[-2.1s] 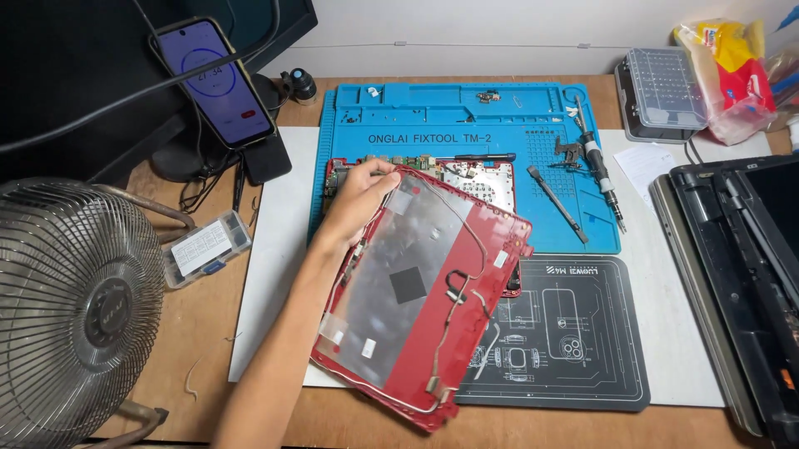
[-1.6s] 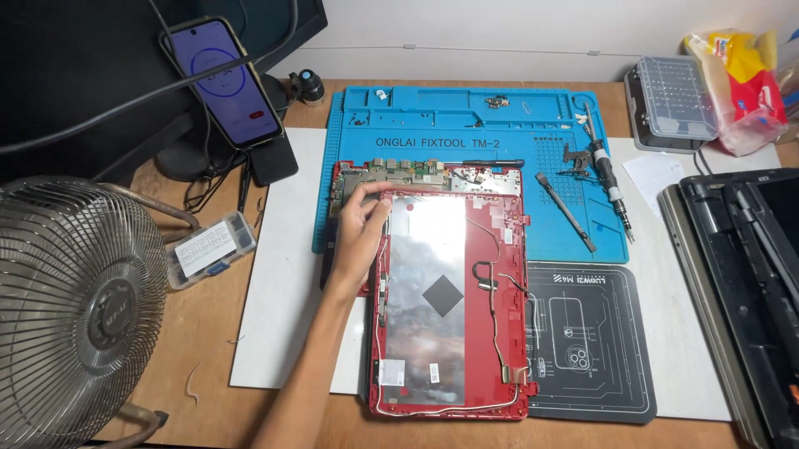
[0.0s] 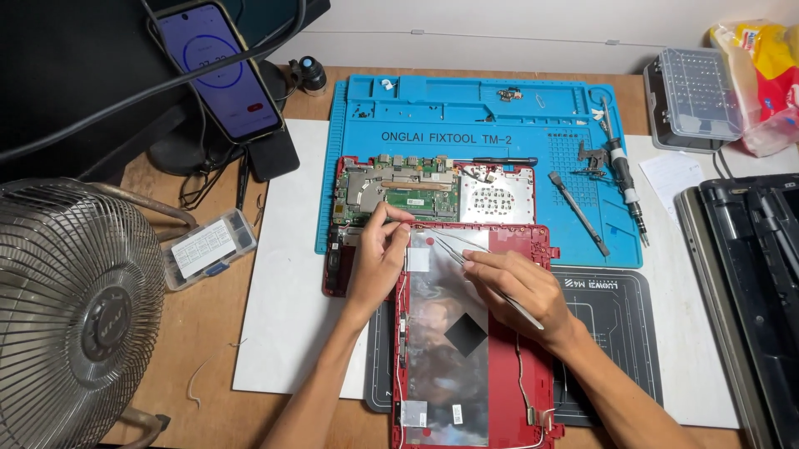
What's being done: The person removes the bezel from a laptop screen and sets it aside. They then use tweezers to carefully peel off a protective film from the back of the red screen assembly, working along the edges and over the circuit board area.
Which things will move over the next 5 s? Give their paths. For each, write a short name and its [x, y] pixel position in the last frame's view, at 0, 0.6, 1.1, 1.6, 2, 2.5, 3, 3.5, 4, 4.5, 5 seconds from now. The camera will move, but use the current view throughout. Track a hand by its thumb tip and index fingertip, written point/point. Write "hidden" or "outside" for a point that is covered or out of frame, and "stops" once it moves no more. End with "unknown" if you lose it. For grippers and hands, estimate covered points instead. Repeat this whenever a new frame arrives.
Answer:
long metal tweezers: [489, 284] [512, 277] [504, 272] [511, 264] [507, 265] [530, 240] [523, 187] [519, 202] [496, 218] stops
left hand: [405, 229]/[412, 224] [406, 230]/[414, 224] [418, 226]/[421, 220] [423, 226]/[427, 234] [423, 228]/[431, 225] [410, 228]/[426, 215] [410, 228]/[425, 215] [412, 226]/[423, 218] stops
right hand: [467, 269]/[462, 270] [497, 252]/[481, 255] [484, 250]/[476, 250] [492, 244]/[481, 237] [493, 249]/[480, 243] [508, 233]/[504, 222] [502, 191]/[491, 176] [484, 206]/[487, 195] [468, 220]/[466, 210] [471, 220]/[472, 210] [473, 218]/[472, 211]

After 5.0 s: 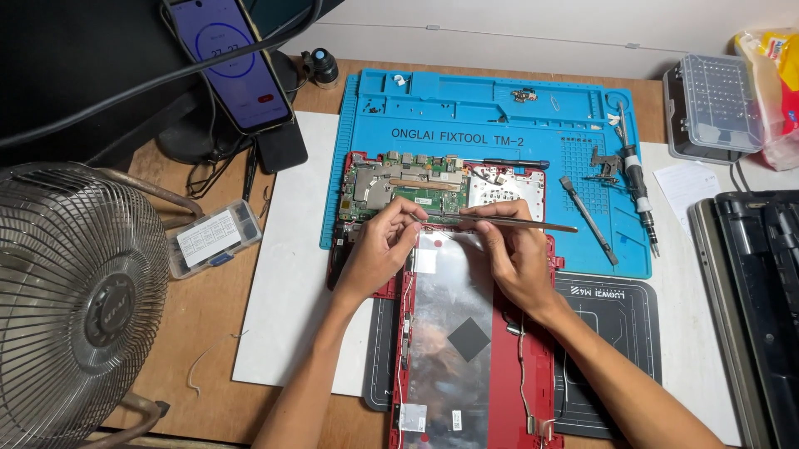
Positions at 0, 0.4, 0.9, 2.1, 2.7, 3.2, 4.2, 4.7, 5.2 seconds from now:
long metal tweezers: [508, 222] [504, 225] [505, 225] [495, 229] [486, 243] [484, 243] [482, 249] stops
right hand: [480, 221]/[480, 213] [473, 225]/[473, 218] [475, 224]/[474, 216] [467, 230]/[470, 219] [458, 243]/[460, 234] [460, 245]/[463, 238] [462, 248]/[460, 241] [457, 249]/[455, 242] [457, 249]/[455, 245]

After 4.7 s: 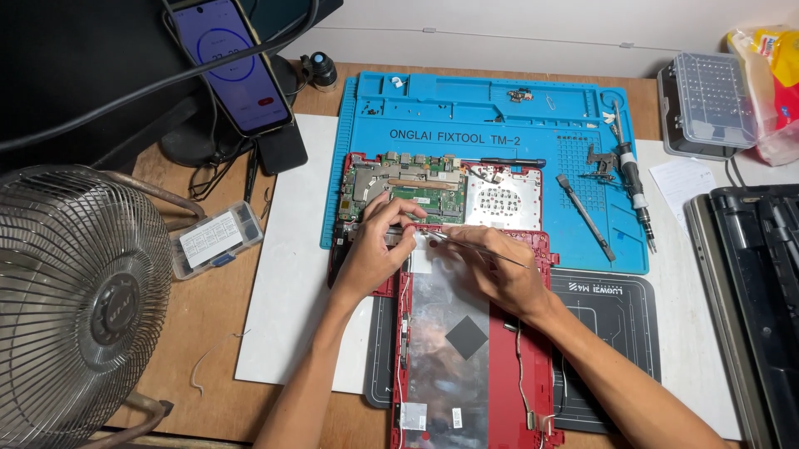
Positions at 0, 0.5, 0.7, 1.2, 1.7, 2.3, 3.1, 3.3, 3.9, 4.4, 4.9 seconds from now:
long metal tweezers: [477, 248] [474, 249] [474, 249] [477, 252] [477, 244] [484, 232] [481, 235] [480, 235] [482, 238] [482, 237] [482, 247]

